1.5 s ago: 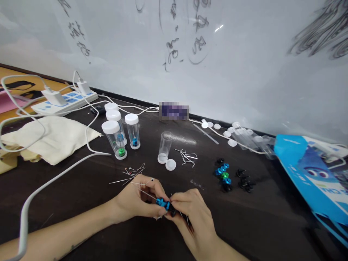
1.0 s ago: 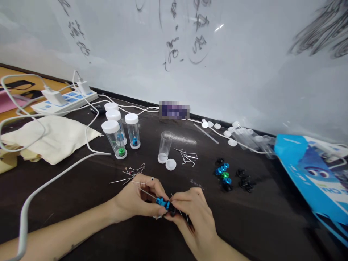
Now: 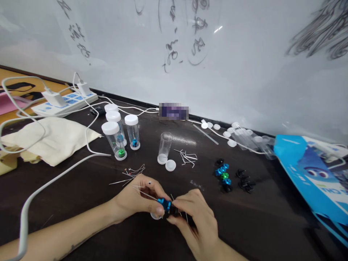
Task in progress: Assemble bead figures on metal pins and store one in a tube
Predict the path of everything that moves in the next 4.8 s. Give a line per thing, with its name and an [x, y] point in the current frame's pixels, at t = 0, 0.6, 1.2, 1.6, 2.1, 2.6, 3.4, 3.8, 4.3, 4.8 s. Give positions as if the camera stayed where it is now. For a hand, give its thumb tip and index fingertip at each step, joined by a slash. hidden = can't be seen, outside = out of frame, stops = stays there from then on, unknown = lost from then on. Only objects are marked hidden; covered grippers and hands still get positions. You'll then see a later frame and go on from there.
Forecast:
left hand: [165, 216]/[168, 201] [166, 206]/[167, 196] [166, 206]/[166, 196] [166, 210]/[166, 198] [166, 211]/[166, 199] [165, 215]/[167, 202] [166, 210]/[166, 198] [165, 216]/[165, 202] [165, 212]/[163, 200] [165, 217]/[165, 204]
right hand: [173, 214]/[172, 208] [189, 222]/[174, 199] [190, 220]/[174, 208] [175, 209]/[173, 203] [174, 211]/[172, 205] [172, 213]/[171, 208] [175, 210]/[172, 203] [173, 215]/[171, 212] [173, 214]/[171, 208] [173, 218]/[172, 217]

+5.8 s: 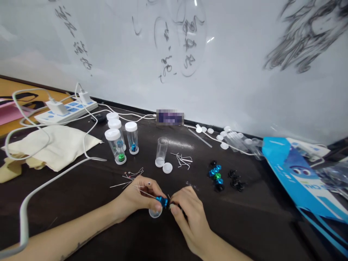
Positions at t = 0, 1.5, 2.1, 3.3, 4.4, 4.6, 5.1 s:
right hand: [173, 204]/[171, 212] [169, 207]/[171, 211] [168, 205]/[168, 202] [168, 206]/[168, 201] [168, 208]/[170, 208] [169, 206]/[169, 204] [172, 204]/[168, 202]

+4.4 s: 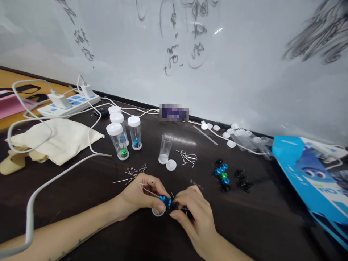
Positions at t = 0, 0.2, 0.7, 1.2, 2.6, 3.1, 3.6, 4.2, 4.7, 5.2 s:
left hand: [166, 211]/[165, 198] [166, 210]/[166, 197] [166, 208]/[166, 195] [166, 209]/[166, 196] [167, 211]/[166, 198] [167, 211]/[165, 198] [167, 208]/[166, 196] [167, 209]/[165, 197] [166, 204]/[167, 196] [167, 202]/[167, 195]

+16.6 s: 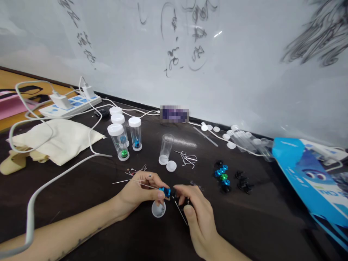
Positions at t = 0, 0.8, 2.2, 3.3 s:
blue and black bead figure on metal pins: [166, 191] [168, 198] stops
left hand: [167, 196]/[166, 192] [167, 203]/[168, 196] stops
right hand: [188, 207]/[175, 195] [175, 204]/[174, 203] [173, 207]/[176, 209] [173, 207]/[177, 210]

